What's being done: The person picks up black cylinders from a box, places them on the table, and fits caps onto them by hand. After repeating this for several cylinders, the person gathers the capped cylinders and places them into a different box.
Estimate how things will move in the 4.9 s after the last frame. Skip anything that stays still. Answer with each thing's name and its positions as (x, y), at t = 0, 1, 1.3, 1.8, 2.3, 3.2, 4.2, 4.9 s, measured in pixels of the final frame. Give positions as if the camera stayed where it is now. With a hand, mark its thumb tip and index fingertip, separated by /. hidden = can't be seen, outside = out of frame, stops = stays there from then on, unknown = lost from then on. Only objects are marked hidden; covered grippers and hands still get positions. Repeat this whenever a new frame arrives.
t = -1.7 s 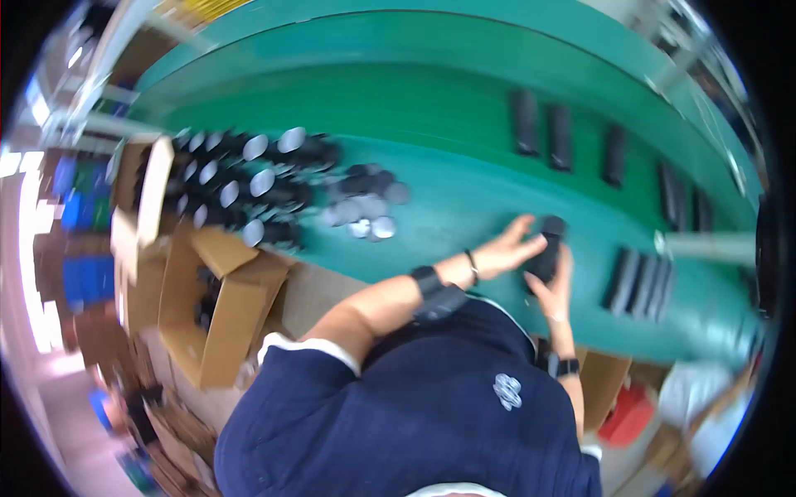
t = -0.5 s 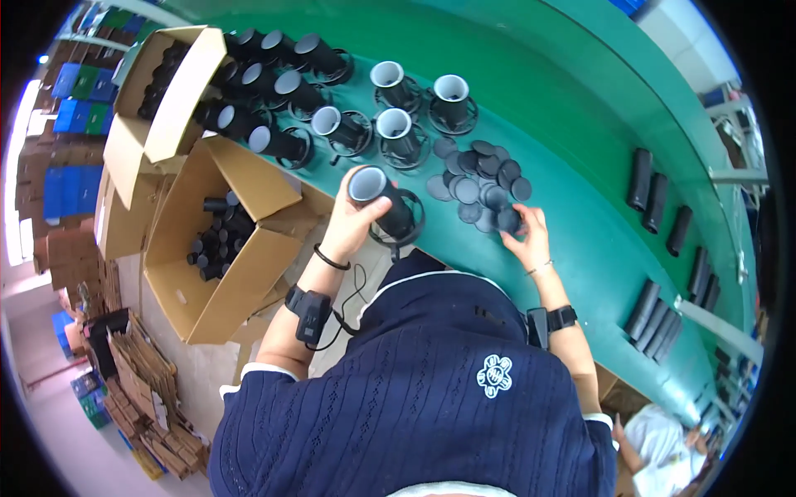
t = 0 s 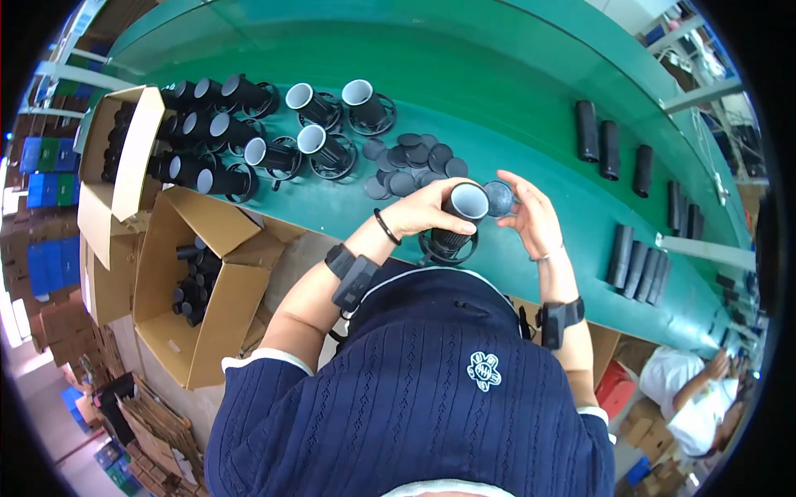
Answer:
black cylinder with ring base: (456, 224) (495, 204) (501, 200) (510, 208) (508, 206) (503, 208) (501, 209) (497, 205)
round black cap: (498, 199) (558, 209) (562, 208) (557, 204) (535, 210) (529, 213) (525, 214) (515, 211)
left hand: (474, 230)/(486, 195) (519, 193)/(505, 163) (526, 199)/(517, 171) (523, 225)/(522, 186) (526, 234)/(533, 196) (530, 225)/(527, 202) (527, 226)/(525, 203) (521, 229)/(519, 181)
right hand: (519, 185)/(505, 171) (574, 212)/(555, 190) (578, 211)/(561, 187) (561, 216)/(556, 189) (532, 229)/(539, 195) (525, 233)/(532, 198) (520, 235)/(528, 201) (518, 213)/(511, 197)

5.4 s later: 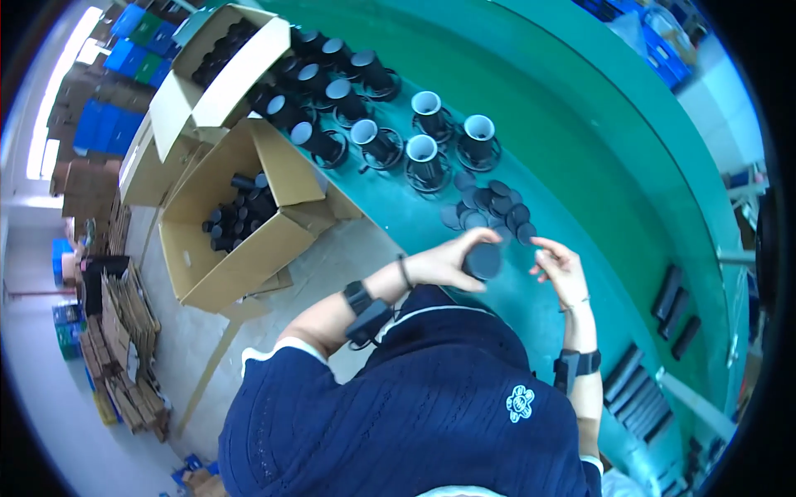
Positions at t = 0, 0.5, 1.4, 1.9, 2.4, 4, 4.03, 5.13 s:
black cylinder with ring base: (478, 262) (335, 197) (358, 159) stops
black cylinder with ring base: (376, 143) (371, 143) (576, 250) (508, 282) (485, 271) (533, 254) (533, 255) (539, 280)
round black cap: (484, 261) (322, 186) (347, 146) stops
round black cap: (526, 232) (526, 232) (526, 232) (526, 232) (530, 239) (588, 308) stops
left hand: (483, 286)/(499, 240) (343, 195)/(326, 176) (371, 163)/(335, 137) (485, 288)/(499, 239) (494, 278)/(502, 240) (554, 228)/(547, 222) (553, 228)/(546, 222) (548, 300)/(561, 266)
right hand: (536, 254)/(530, 241) (375, 145)/(364, 112) (586, 259)/(606, 225) (517, 300)/(528, 264) (527, 250)/(541, 227) (600, 317)/(588, 283) (599, 316)/(586, 283) (593, 324)/(592, 290)

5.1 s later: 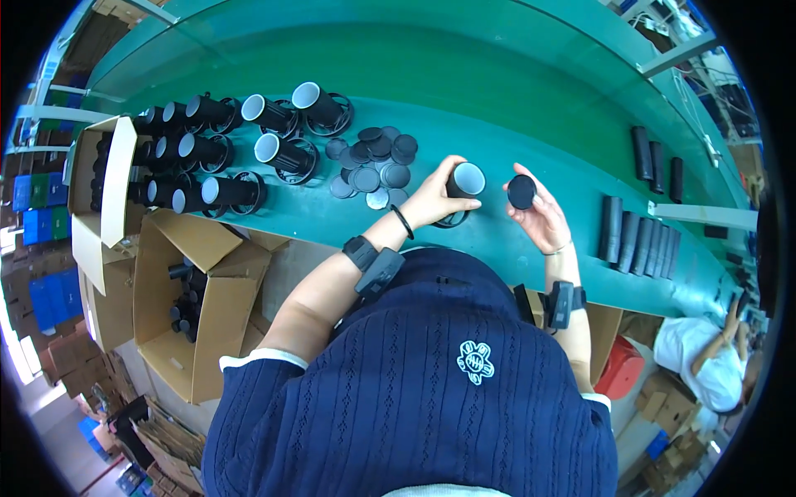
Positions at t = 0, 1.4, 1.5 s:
round black cap: (521, 191) (490, 202) (490, 202)
left hand: (478, 206)/(471, 165) (492, 211)/(490, 189) (492, 211)/(490, 189)
right hand: (536, 201)/(516, 169) (488, 222)/(493, 187) (487, 222)/(493, 188)

